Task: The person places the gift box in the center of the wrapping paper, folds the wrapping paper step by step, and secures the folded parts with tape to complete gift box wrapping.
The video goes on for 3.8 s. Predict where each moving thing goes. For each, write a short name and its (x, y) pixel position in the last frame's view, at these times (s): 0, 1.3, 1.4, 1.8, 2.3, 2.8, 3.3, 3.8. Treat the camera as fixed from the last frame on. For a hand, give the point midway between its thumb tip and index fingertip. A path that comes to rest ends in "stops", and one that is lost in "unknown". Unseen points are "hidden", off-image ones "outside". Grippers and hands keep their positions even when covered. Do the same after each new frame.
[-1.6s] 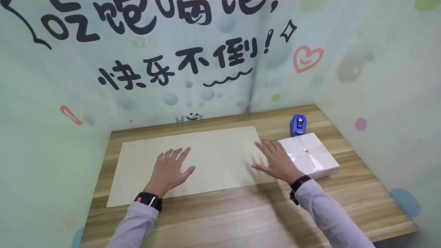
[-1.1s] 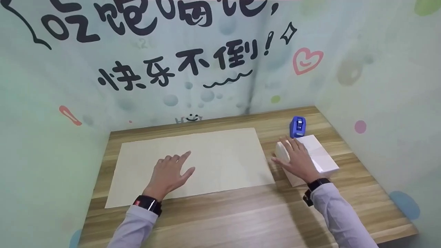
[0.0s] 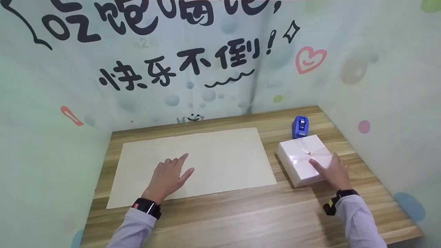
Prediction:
white gift box with ribbon: (307, 159) (308, 158) (307, 158) (291, 153) (248, 160) (227, 166) (196, 152) (193, 151)
left hand: (189, 158) (185, 160) (184, 160) (182, 158) (205, 161) (205, 165) (175, 154) (175, 151)
right hand: (322, 152) (323, 158) (322, 158) (302, 152) (261, 157) (247, 166) (253, 171) (264, 180)

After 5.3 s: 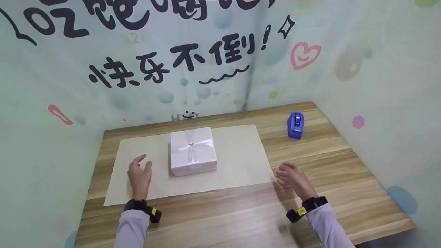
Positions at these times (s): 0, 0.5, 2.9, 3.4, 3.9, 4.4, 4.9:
white gift box with ribbon: (193, 151) (193, 151) (222, 169) (211, 172) (203, 171) stops
pink and cream wrapping paper: (189, 163) (190, 163) hidden (216, 179) (211, 179) stops
left hand: (146, 155) (114, 189) (201, 176) (200, 176) (199, 167) (203, 169) (204, 170)

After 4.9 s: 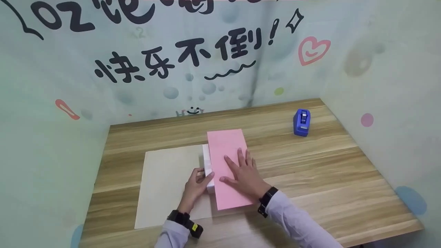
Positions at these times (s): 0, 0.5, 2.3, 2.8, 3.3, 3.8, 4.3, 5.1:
pink and cream wrapping paper: (216, 175) (217, 175) (218, 172) (225, 171) (230, 169) (233, 170) stops

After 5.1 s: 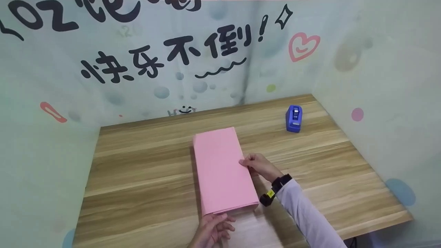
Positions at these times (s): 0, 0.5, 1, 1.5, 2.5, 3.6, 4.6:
blue tape dispenser: (294, 118) (294, 118) (294, 118) (294, 118) (294, 118) (274, 135) (264, 138)
left hand: (228, 211) (224, 205) (212, 200) unknown
right hand: (241, 158) (241, 158) (240, 160) (240, 159) (293, 124) (273, 142) (267, 141)

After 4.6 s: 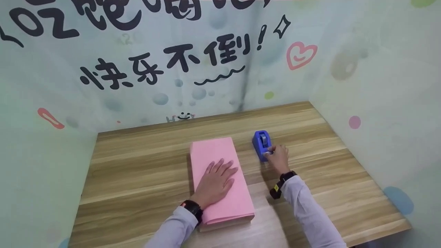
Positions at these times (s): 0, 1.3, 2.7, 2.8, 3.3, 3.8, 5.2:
left hand: (234, 168) (234, 169) (234, 168) (234, 168) (233, 168) (233, 168) (206, 170)
right hand: (265, 148) (276, 149) (246, 157) (243, 157) (241, 156) (240, 158) (239, 173)

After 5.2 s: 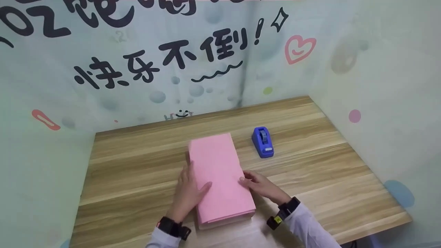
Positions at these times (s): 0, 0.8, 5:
pink and cream wrapping paper: (220, 179) (218, 168) (220, 170)
right hand: (239, 170) (232, 165) unknown

